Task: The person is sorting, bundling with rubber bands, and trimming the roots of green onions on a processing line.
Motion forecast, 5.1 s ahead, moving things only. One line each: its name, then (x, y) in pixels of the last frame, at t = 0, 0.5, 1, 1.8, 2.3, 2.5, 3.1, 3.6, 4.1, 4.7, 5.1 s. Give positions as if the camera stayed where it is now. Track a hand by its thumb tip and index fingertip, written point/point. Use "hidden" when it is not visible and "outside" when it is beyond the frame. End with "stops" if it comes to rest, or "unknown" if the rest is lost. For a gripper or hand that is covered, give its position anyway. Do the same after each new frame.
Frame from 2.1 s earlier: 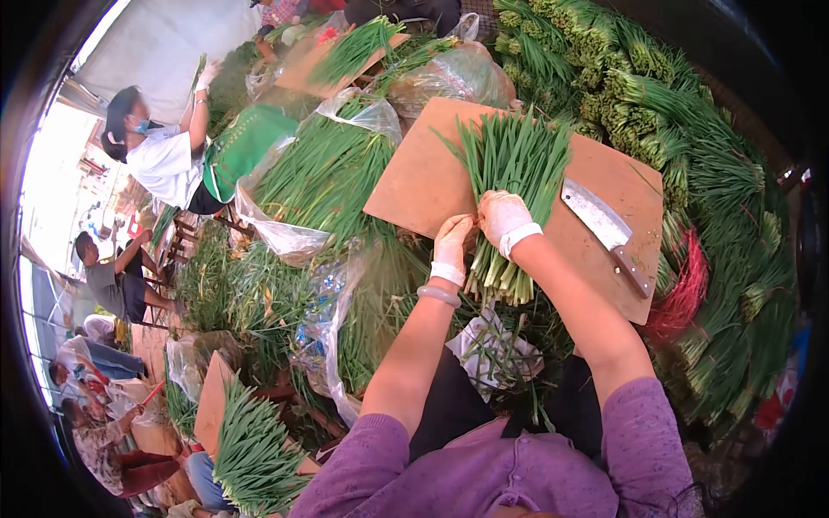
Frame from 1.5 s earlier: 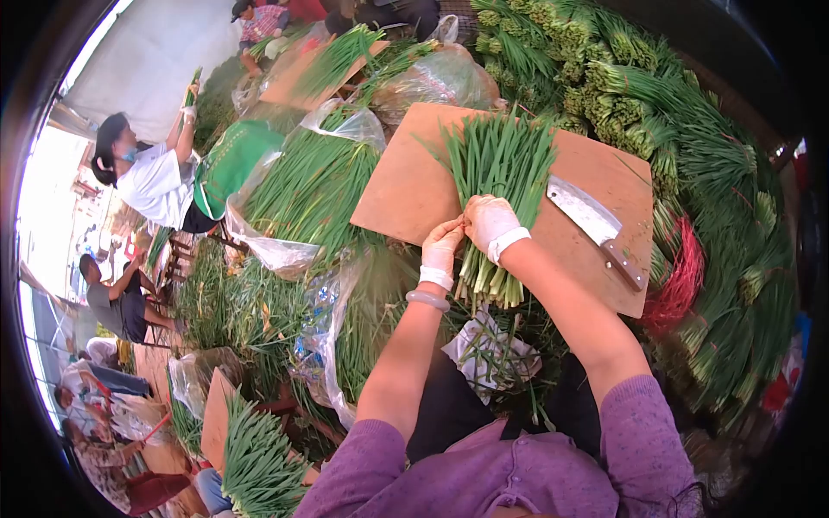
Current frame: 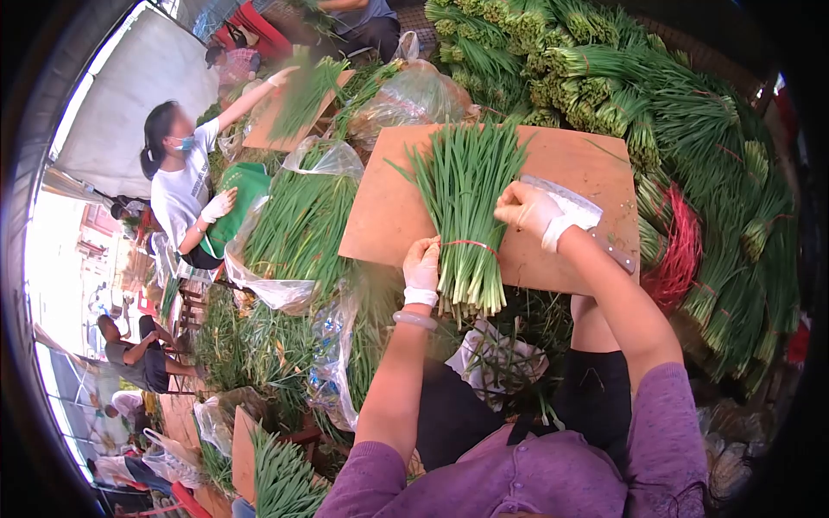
left hand: (435, 244)/(437, 240) (432, 246)/(433, 243) (446, 238)/(449, 233) (462, 228)/(459, 223) (368, 232)/(373, 221) (380, 226)/(383, 219) (384, 225)/(380, 225) (455, 297)/(463, 291) (497, 297)/(497, 285) (490, 296)/(488, 286) (418, 306)/(432, 306)
right hand: (499, 207)/(506, 206) (523, 273)/(531, 274) (491, 248)/(493, 257) (486, 270)/(464, 218) (489, 268)/(471, 220) (489, 269)/(470, 219) (548, 325)/(541, 309) (518, 292)/(512, 294) (559, 375)/(553, 381) (497, 302)/(503, 286) (499, 300)/(501, 297)

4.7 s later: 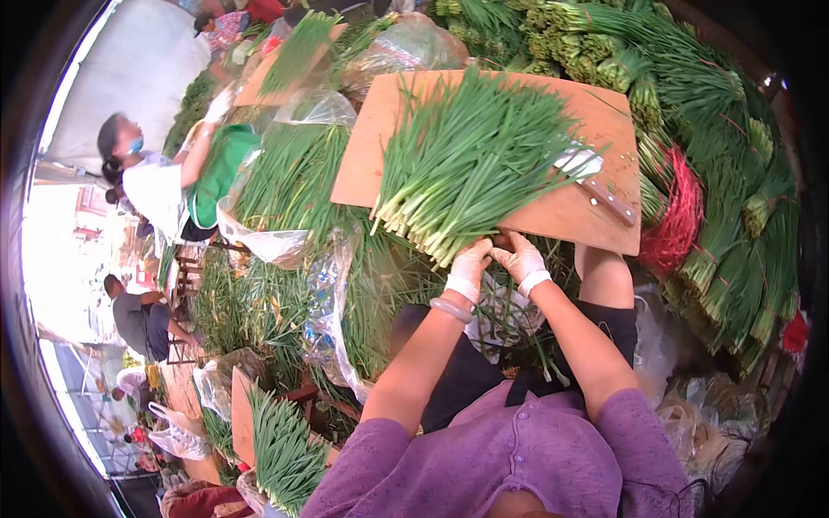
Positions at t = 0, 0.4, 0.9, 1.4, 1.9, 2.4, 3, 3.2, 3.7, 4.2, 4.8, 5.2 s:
bunch of green onions: (464, 162) (464, 162) (464, 162) (464, 162) (471, 142) (464, 143) (464, 143) (463, 141) (467, 146) (468, 148) (471, 145) (477, 145)
red tie band: hidden hidden hidden hidden hidden (398, 169) (402, 171) (401, 166) (432, 186) (408, 180) (415, 177) (435, 188)
left hand: (487, 240)/(485, 231) (411, 245)/(426, 246) (375, 168)/(375, 167) (382, 166)/(380, 167) (411, 166)/(408, 155) (390, 169)/(388, 160) (396, 174)/(396, 165) (393, 168)/(392, 161) (412, 161)/(409, 150) (389, 165)/(387, 159) (416, 155)/(396, 125) (454, 224)/(401, 168)
right hand: (494, 247)/(500, 231) (496, 244)/(498, 242) (505, 242)/(507, 239) (492, 222)/(497, 220) (403, 172)/(403, 167) (403, 167)/(405, 167) (403, 171)/(409, 168) (415, 179)/(412, 162) (455, 206)/(436, 162) (419, 174)/(414, 180) (425, 167)/(423, 176) (453, 178)/(449, 187)

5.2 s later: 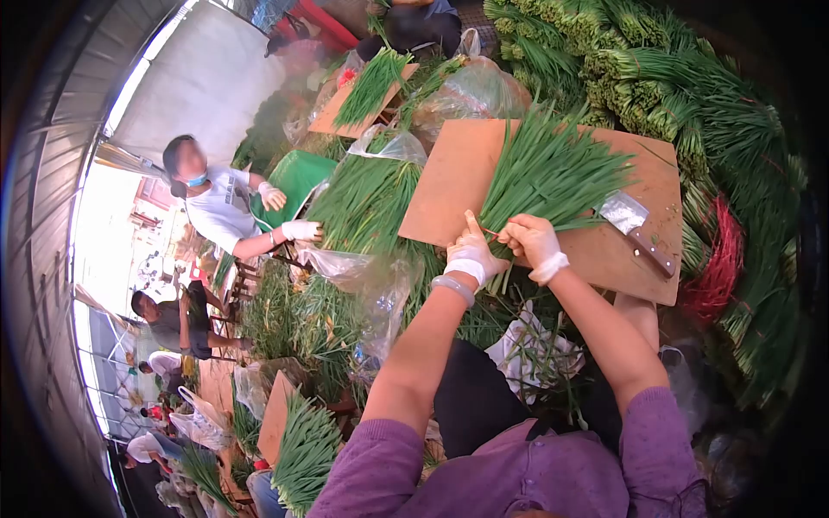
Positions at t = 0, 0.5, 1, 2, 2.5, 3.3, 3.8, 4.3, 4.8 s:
bunch of green onions: (534, 194) (529, 209) (558, 228) (554, 169) (545, 202) (533, 218) (538, 210) (535, 194) (563, 202)
red tie band: (492, 233) (516, 240) (557, 273) hidden hidden (534, 243) (519, 242) (520, 230) (520, 220)
left hand: (507, 267)/(464, 211) (510, 272)/(465, 218) (548, 261)/(530, 228) (517, 218)/(509, 169) (497, 218)/(495, 183) (491, 259)/(493, 243) (481, 244)/(484, 234) (520, 297)/(536, 292) (468, 247)/(474, 215)
right hand: (509, 226)/(504, 233) (560, 240)/(553, 246) (587, 280)/(580, 285) (607, 189)/(607, 173) (575, 189)/(572, 178) (578, 239)/(571, 239) (566, 225)/(559, 229) (516, 197)/(508, 204) (537, 209)/(533, 217)

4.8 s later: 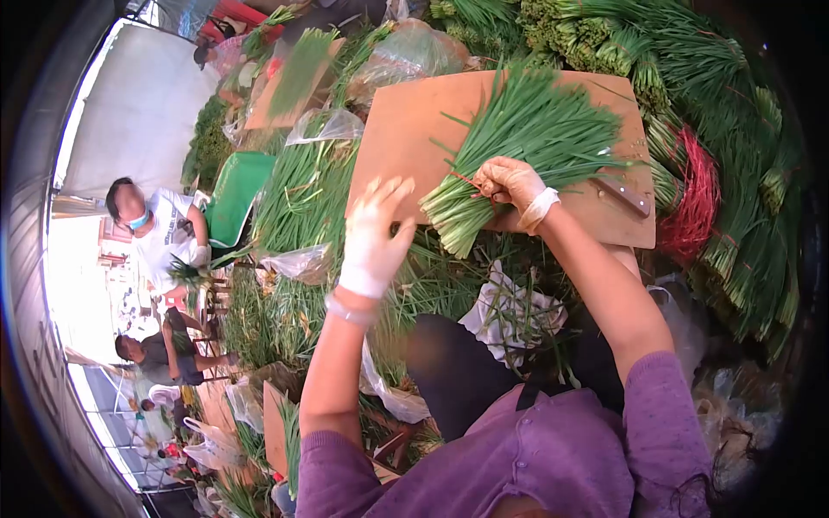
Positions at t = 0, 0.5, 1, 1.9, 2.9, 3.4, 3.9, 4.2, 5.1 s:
bunch of green onions: (512, 153) (504, 148) (494, 150) (488, 124) (488, 128) (485, 136) (509, 131) (524, 133) (535, 128)
red tie band: (466, 181) (465, 189) (464, 196) (448, 168) (466, 177) (472, 180) (480, 183) (486, 186) (511, 191)
left hand: (411, 223)/(410, 186) (482, 228)/(450, 168) (473, 216)/(436, 157) (439, 223)/(435, 191) (481, 213)/(430, 168) (480, 221)/(433, 170) (493, 211)/(458, 143) (496, 204)/(467, 147) (503, 211)/(473, 150)
right hand: (483, 166)/(480, 175) (455, 151)/(453, 158) (526, 259)/(523, 262) (413, 119)/(428, 146) (466, 136)/(461, 129) (423, 147)/(423, 153) (460, 125)/(459, 131) (497, 170)/(499, 178) (594, 119)/(596, 122)

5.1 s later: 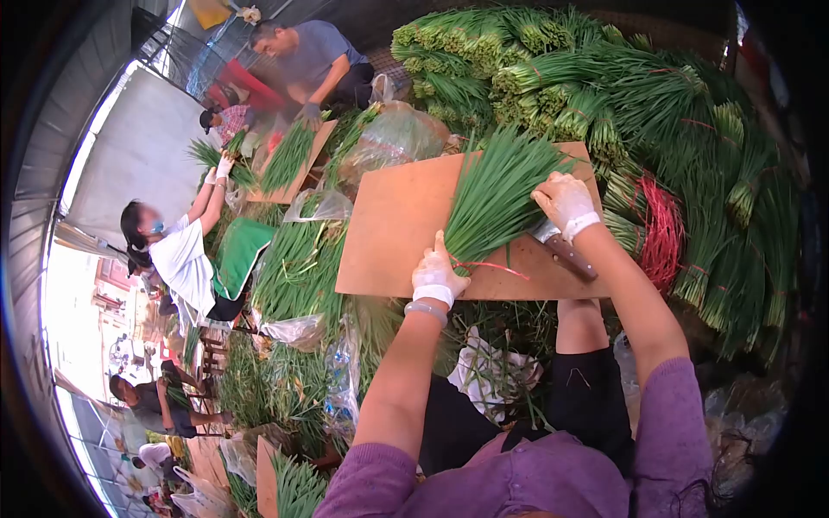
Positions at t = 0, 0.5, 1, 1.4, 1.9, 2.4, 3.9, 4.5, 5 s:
left hand: (465, 281)/(437, 231) (459, 279)/(442, 229) (465, 235)/(462, 213) (472, 227)/(462, 208) (467, 224)/(459, 208) (463, 221)/(456, 205) (475, 222)/(465, 216) stops
right hand: (535, 192)/(540, 194) (520, 185)/(520, 191) (532, 195)/(534, 196) (535, 202)/(532, 196) (518, 203)/(528, 201) (508, 207)/(507, 205) (515, 208)/(520, 198) (497, 206)/(497, 207) (511, 205)/(510, 204)

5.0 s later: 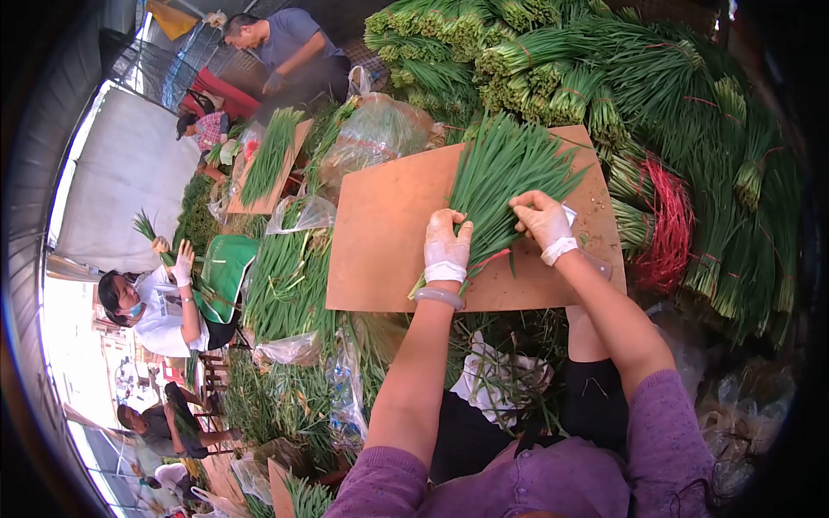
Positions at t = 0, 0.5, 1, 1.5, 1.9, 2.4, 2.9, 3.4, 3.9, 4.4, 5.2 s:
bunch of green onions: (494, 198) (494, 197) (493, 197) (495, 198) (488, 210) (423, 285) (421, 270) (420, 284) (412, 285) stops
red tie band: (483, 262) (483, 264) (484, 264) (482, 265) (458, 269) (475, 268) hidden hidden hidden hidden hidden
cleaver with wooden handle: (570, 220) (570, 220) (570, 220) (570, 220) (570, 220) (545, 234) (550, 222) (512, 236) (544, 220) (529, 216) (498, 232)
left hand: (468, 226)/(457, 220) (468, 226)/(458, 221) (468, 225)/(457, 220) (467, 224)/(457, 219) (442, 221)/(443, 222) (436, 316)/(449, 303) (485, 243)/(463, 184) (484, 271)/(458, 213) (494, 263)/(467, 227) (494, 259)/(469, 233) (493, 259)/(469, 239)
right hand: (513, 206)/(512, 204) (501, 206)/(502, 196) (487, 217)/(492, 219) (505, 211)/(505, 217) (504, 263)/(499, 265) (511, 218)/(512, 206) (570, 265)/(568, 223) (543, 264)/(531, 231) (560, 261)/(559, 226) (548, 260)/(544, 240) (522, 265)/(529, 261)

